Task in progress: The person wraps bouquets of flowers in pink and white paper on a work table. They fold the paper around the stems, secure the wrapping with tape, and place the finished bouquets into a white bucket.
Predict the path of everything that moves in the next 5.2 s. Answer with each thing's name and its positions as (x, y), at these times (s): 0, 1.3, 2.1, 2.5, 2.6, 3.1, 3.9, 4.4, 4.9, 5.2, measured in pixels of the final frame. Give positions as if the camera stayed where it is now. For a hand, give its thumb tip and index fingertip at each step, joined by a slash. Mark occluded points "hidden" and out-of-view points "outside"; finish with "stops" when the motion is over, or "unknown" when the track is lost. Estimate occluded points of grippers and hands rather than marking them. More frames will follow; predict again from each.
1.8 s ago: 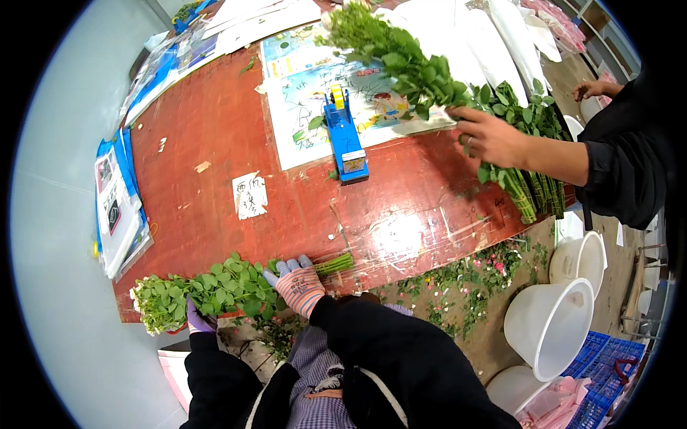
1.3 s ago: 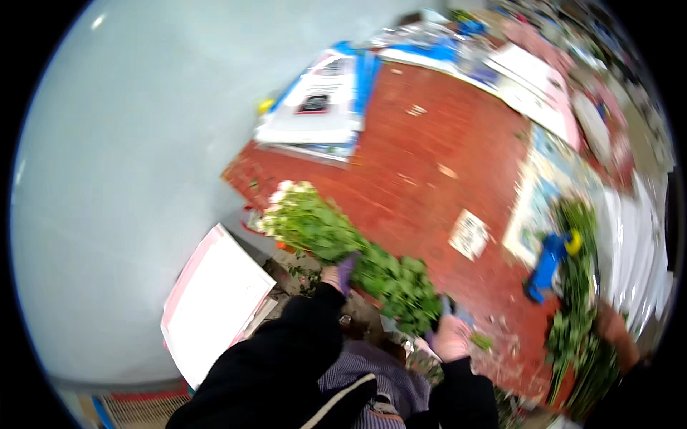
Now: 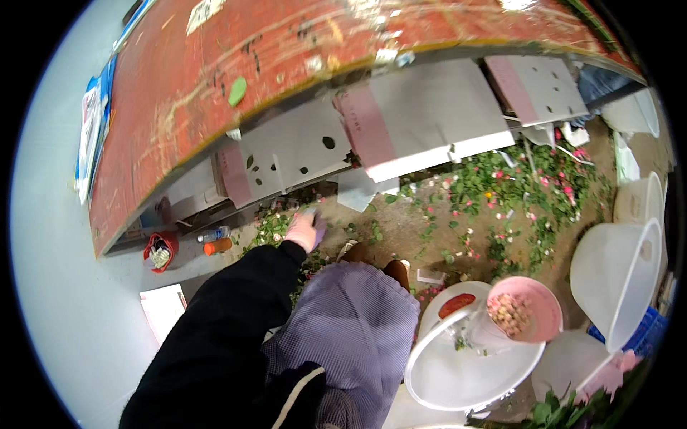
bunch of pale pink roses: (585, 413) (570, 401) (558, 399) (582, 406) (583, 419) hidden hidden hidden (138, 27) outside
stack of pink and white wrapping papers: (424, 120) (424, 120) (437, 97) (431, 95) (472, 101) hidden outside (171, 27) (183, 22) (183, 22)
pink and white wrapping sheet: hidden hidden hidden hidden hidden hidden hidden (155, 29) (152, 46) (154, 46)
left hand: (323, 221)/(317, 216) (397, 173)/(405, 134) (396, 165)/(404, 134) (392, 130)/(387, 123) (408, 136)/(401, 134) unknown
right hand: (553, 418)/(565, 413) (504, 416)/(521, 410) (503, 404)/(526, 401) (524, 417)/(534, 411) (529, 426)/(538, 418) unknown

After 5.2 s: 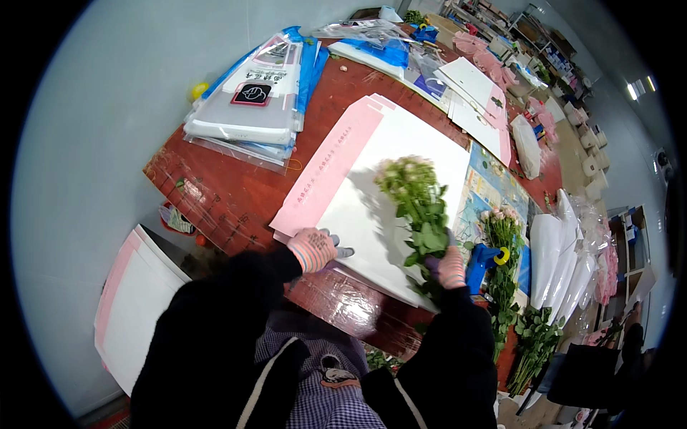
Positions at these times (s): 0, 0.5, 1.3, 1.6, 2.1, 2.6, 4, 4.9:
bunch of pale pink roses: (426, 225) (503, 291) (363, 274) (358, 269) (368, 269) (377, 276) (392, 259) (387, 271)
pink and white wrapping sheet: (370, 202) (384, 232) (317, 278) (323, 268) (354, 233) (343, 248) (372, 234) (368, 246)
left hand: (328, 254)/(345, 247) (367, 237)/(346, 224) (317, 355)/(330, 351) (309, 353)/(323, 353) (304, 300)/(300, 299) (378, 289)/(391, 278) (326, 243)/(315, 230) (312, 254)/(299, 238)
right hand: (426, 258)/(444, 228) (489, 313)/(513, 302) (384, 297)/(381, 259) (386, 297)/(380, 258) (432, 323)/(446, 288) (391, 286)/(398, 286) (420, 313)/(433, 301) (414, 327)/(429, 316)

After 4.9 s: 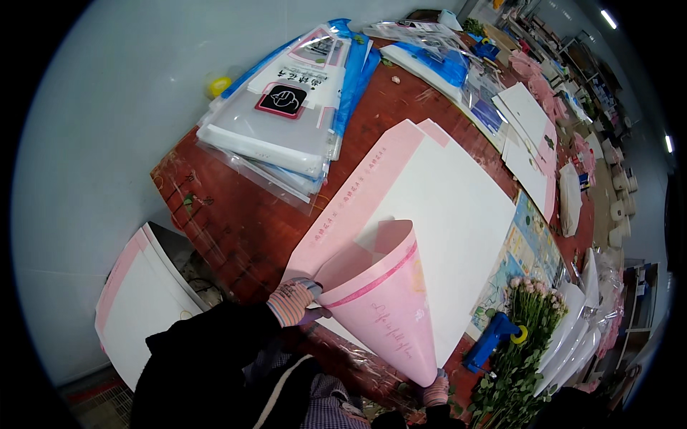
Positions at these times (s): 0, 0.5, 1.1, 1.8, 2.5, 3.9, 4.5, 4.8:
bunch of pale pink roses: (403, 332) (394, 326) (398, 327) (409, 337) (417, 350) (395, 350) (393, 344) (387, 351)
pink and white wrapping sheet: (389, 300) (376, 293) (384, 293) (398, 295) (407, 314) (390, 308) (396, 301) (393, 308)
clear printed plastic sleeve: (282, 98) (282, 98) (282, 98) (282, 98) (282, 98) (282, 95) (288, 100) (297, 115)
left hand: (328, 314)/(317, 289) (404, 348)/(421, 335) (391, 349)/(417, 328) (393, 351)/(418, 340) (380, 345)/(405, 337) (268, 173)/(286, 144) (251, 146)/(250, 141) (287, 165)/(278, 159)
right hand: (414, 380)/(432, 371) (420, 377)/(431, 366) (459, 325)/(462, 325) (393, 366)/(410, 355) (474, 380)/(469, 382) (390, 379)/(404, 351) (380, 382)/(402, 357) (377, 381)/(402, 359)

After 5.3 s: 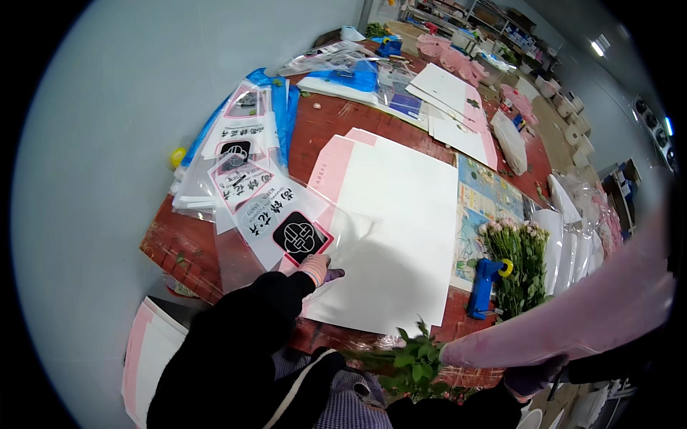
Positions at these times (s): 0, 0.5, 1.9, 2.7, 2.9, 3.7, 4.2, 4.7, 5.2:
bunch of pale pink roses: (499, 345) (497, 316) (405, 330) (352, 315) (292, 274) (386, 293) (389, 291) (421, 305) (404, 304)
pink and white wrapping sheet: (585, 316) (563, 325) (450, 354) (444, 342) (387, 243) (394, 241) (393, 236) (398, 249) (357, 275)
clear printed plastic sleeve: (284, 223) (289, 227) (293, 227) (409, 332) (348, 254) (392, 254) (391, 254) (403, 267) (369, 284)
clear printed plastic sleeve: (245, 198) (246, 205) (252, 225) stops
left hand: (343, 277)/(323, 266) (337, 262)/(331, 271) (346, 269)/(337, 269) (233, 296)/(226, 284) (188, 308)/(184, 307) (352, 375)/(351, 363) (372, 339)/(376, 328) (443, 372)/(458, 363) (454, 345)/(453, 342)
right hand: (555, 351)/(543, 333) (524, 334)/(526, 319) (491, 376)/(486, 369) (497, 360)/(492, 345) (560, 275)/(552, 264) (403, 347)/(397, 349) (390, 356)/(391, 347) (431, 379)/(440, 368) (464, 358)/(470, 341)

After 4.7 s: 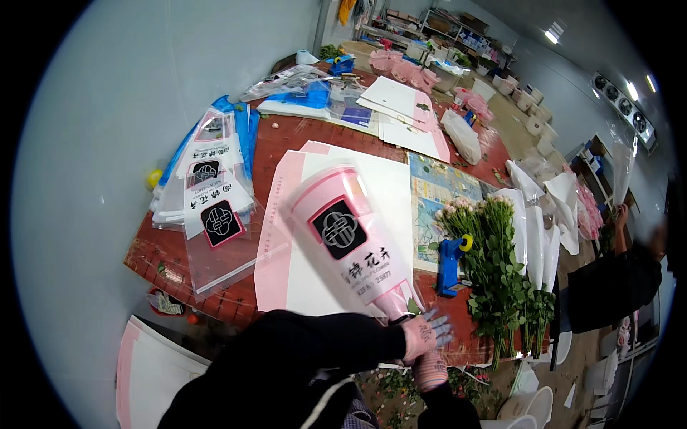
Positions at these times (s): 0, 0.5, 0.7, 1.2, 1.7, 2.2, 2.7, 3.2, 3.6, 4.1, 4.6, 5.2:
bunch of pale pink roses: (381, 284) (377, 286) (396, 283) (402, 295) (401, 298) (398, 300) (410, 306) (409, 297) (422, 307) (401, 400) outside outside
pink and white wrapping sheet: (349, 236) (329, 263) (349, 264) (354, 276) (351, 280) (348, 284) (370, 281) (367, 283) (383, 288) (379, 387) (314, 422) outside
clear printed plastic sleeve: (354, 249) (337, 269) (356, 271) (364, 285) (358, 284) (355, 289) (373, 289) (371, 287) (388, 293) (383, 391) outside outside
left hand: (416, 345)/(430, 333) (423, 320)/(422, 317) (434, 312)/(430, 311) (434, 314)/(432, 312) (438, 314)/(435, 312) (441, 310)/(437, 308) (436, 322)/(432, 322) (438, 306)/(438, 298) (443, 326)/(440, 318) (440, 398)/(435, 391) outside (382, 408)/(385, 402)
right hand: (409, 356)/(415, 345) (438, 332)/(441, 315) (438, 319)/(440, 313) (457, 283)/(457, 281) (431, 328)/(431, 331) (421, 320)/(425, 314) (447, 296)/(447, 291) (440, 326)/(435, 323) (473, 320)/(457, 321) (402, 405)/(405, 396) outside (483, 394)/(496, 391)

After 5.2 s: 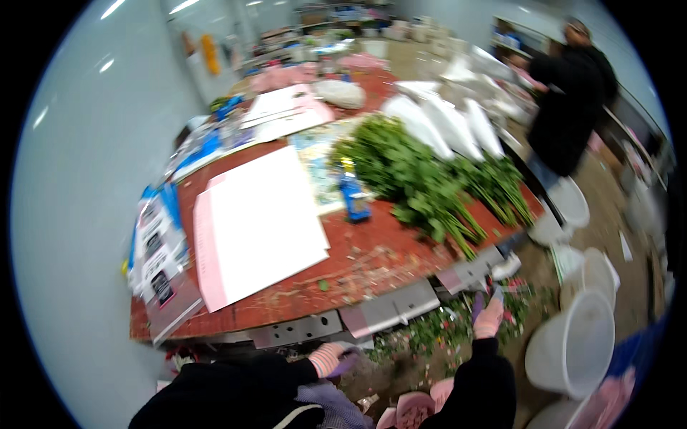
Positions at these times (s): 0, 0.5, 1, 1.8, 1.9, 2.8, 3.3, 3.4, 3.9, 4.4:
bunch of pale pink roses: (429, 182) (403, 162) (299, 246) (285, 274) (282, 275) (288, 271) (282, 272) (283, 271) (272, 265) (279, 259)
pink and white wrapping sheet: (262, 230) (244, 217) (236, 235) (234, 286) (239, 289) (238, 252) (227, 259) (228, 258) (225, 254) (236, 250)
left hand: (354, 359)/(357, 352) (274, 297)/(268, 278) (278, 301)/(281, 295) (295, 328)/(301, 330) (299, 331)/(307, 336) (233, 267)/(231, 264) (291, 270)/(292, 267) (291, 275)/(294, 265) (294, 261)/(300, 251) (222, 279)/(219, 278)
right hand: (482, 296)/(497, 286) (448, 225)/(456, 218) (403, 274)/(392, 253) (313, 279)/(287, 260) (310, 282)/(285, 262) (307, 261)/(313, 260) (304, 274)/(300, 254) (309, 272)/(302, 257) (301, 272)/(299, 251) (330, 268)/(330, 261)

